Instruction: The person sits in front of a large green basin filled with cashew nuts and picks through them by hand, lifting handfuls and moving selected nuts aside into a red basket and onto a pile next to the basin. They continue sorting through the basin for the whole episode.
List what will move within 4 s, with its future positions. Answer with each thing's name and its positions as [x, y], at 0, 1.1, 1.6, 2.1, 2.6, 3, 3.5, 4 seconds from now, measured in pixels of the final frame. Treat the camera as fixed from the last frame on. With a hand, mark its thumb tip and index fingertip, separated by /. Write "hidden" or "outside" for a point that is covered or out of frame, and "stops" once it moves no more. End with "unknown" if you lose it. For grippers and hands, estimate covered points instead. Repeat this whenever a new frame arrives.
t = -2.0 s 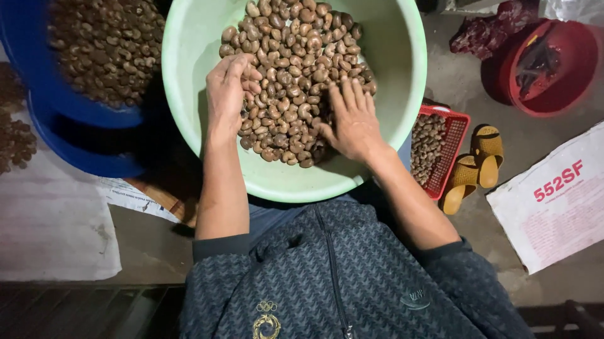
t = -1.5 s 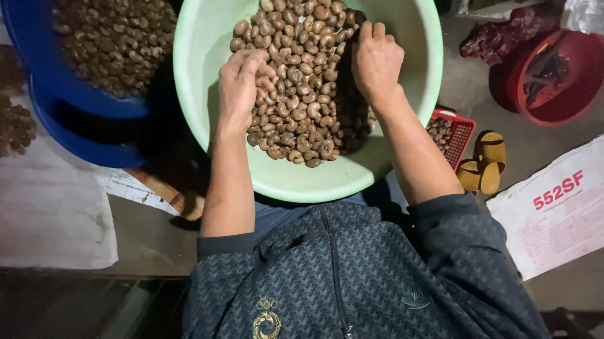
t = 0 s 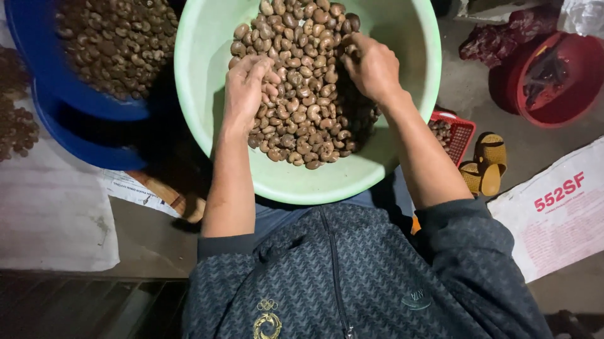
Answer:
handful of cashew nuts: hidden hidden hidden [307, 61] [277, 74] [275, 80] [272, 84] hidden
left hand: [265, 65]/[273, 61] [306, 31]/[307, 15] [324, 40]/[310, 18] [315, 42]/[322, 41] [273, 54]/[287, 52] [276, 66]/[285, 56] [275, 61]/[282, 61] [289, 81]/[296, 77]
right hand: [351, 60]/[352, 42] [400, 100]/[391, 124] [358, 130]/[364, 136] [383, 73]/[390, 66] [360, 66]/[360, 50] [351, 68]/[330, 39] [326, 48]/[322, 33] [335, 60]/[339, 40]

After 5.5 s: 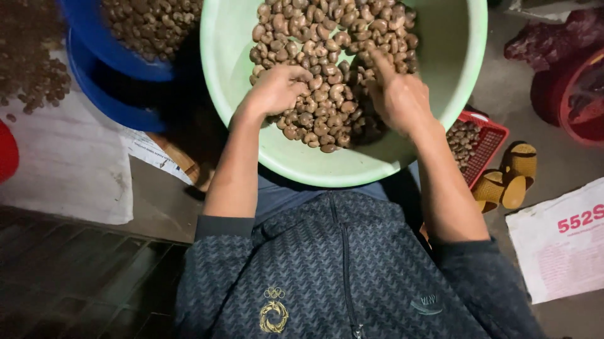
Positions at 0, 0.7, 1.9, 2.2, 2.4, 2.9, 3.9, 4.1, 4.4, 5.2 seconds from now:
left hand: [298, 88]/[309, 74] [275, 76]/[279, 64] [265, 87]/[263, 91] [258, 70]/[256, 56] [252, 57]/[252, 40] [202, 67]/[200, 51] [265, 82]/[264, 85] [265, 78]/[263, 86] [277, 77]/[274, 68] [271, 82]/[272, 72]
right hand: [373, 81]/[372, 48] [337, 106]/[338, 91] [341, 107]/[339, 82] [345, 109]/[346, 93] [336, 105]/[341, 98] [260, 63]/[254, 52] [385, 114]/[386, 93] [386, 111]/[388, 93] [390, 111]/[390, 98] [403, 105]/[407, 100]

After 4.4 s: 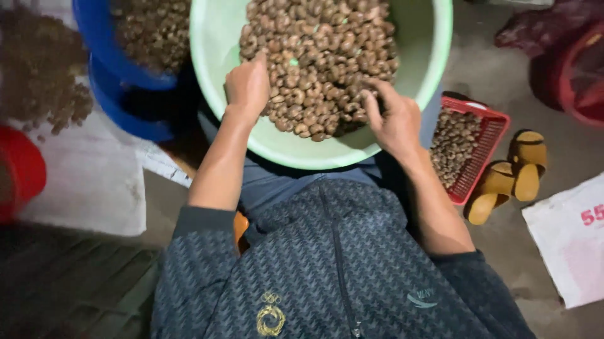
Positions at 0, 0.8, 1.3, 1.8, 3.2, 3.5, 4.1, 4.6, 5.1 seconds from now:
handful of cashew nuts: hidden hidden hidden hidden hidden [234, 65] [220, 60] hidden hidden
left hand: [263, 74]/[259, 66] [261, 81]/[262, 71] [277, 92]/[274, 74] [299, 82]/[297, 65] [290, 72]/[291, 72] [236, 42]/[253, 46] [234, 56]/[243, 53] [267, 81]/[266, 86] [279, 93]/[283, 79]
right hand: [368, 95]/[367, 82] [382, 89]/[387, 83] [367, 102]/[371, 86] [369, 101]/[370, 92] [351, 104]/[353, 103] [334, 102]/[334, 94] [279, 78]/[283, 65] [312, 56]/[307, 33] [327, 84]/[331, 74]

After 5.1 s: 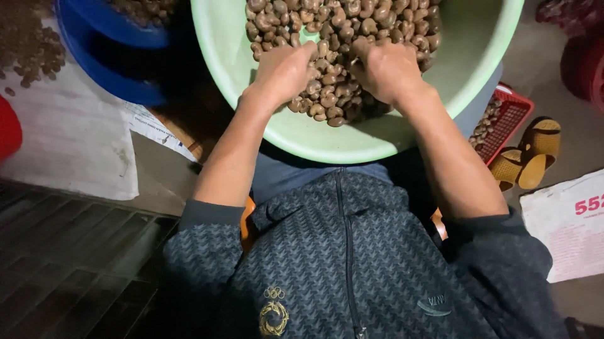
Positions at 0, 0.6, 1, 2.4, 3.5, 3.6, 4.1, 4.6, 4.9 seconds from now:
left hand: [305, 71]/[311, 55] [324, 56]/[335, 55] [331, 38]/[324, 72] [291, 73]/[295, 75] [293, 72]/[287, 77] [293, 71]/[287, 78] [280, 63]/[271, 56] [226, 37]/[244, 29] [235, 21]/[256, 25]
right hand: [359, 67]/[365, 55] [407, 43]/[408, 17] [411, 53]/[416, 28] [362, 27]/[364, 25] [340, 69]/[341, 62] [337, 70]/[338, 58] [309, 87]/[310, 73] [329, 60]/[311, 50] [318, 54]/[322, 69]

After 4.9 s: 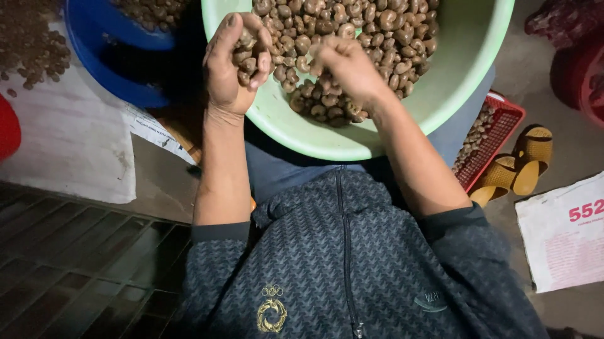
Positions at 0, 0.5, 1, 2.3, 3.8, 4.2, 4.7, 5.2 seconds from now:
handful of cashew nuts: [245, 57] [249, 61] [266, 51] [265, 47] [549, 129] [499, 162] [448, 174] hidden
left hand: [234, 20]/[254, 25] [242, 20]/[254, 47] [283, 54]/[289, 56] [276, 55]/[278, 38] [569, 179]/[578, 166] [449, 102]/[457, 94] [297, 96]/[303, 84] [285, 77]/[288, 71]
right hand: [314, 54]/[318, 70] [291, 87]/[297, 85] [345, 36]/[336, 48] [296, 80]/[291, 64] [545, 153]/[527, 143] [531, 156]/[515, 157] [465, 162]/[459, 168] [490, 103]/[497, 91]

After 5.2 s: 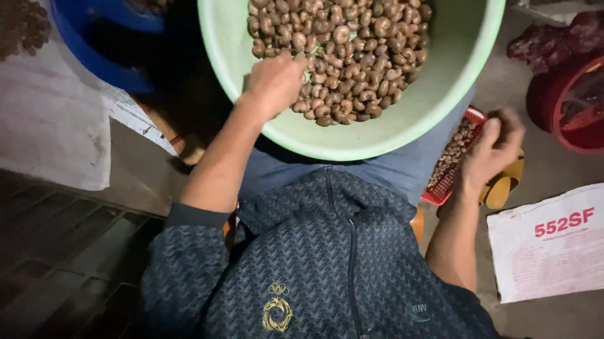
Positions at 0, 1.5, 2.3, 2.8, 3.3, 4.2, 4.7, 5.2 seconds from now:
left hand: [296, 73]/[299, 67] [294, 86]/[289, 88] [294, 62]/[297, 49] [294, 35]/[294, 44] [313, 66]/[315, 50] [295, 93]/[295, 91] [300, 83]/[295, 88] [303, 64]/[307, 72]
right hand: [491, 121]/[498, 110] [322, 100]/[318, 86] [319, 98]/[315, 71] [337, 101]/[323, 84] [376, 95]/[375, 73] [351, 103]/[347, 90] [355, 85]/[354, 76] [363, 95]/[363, 80]

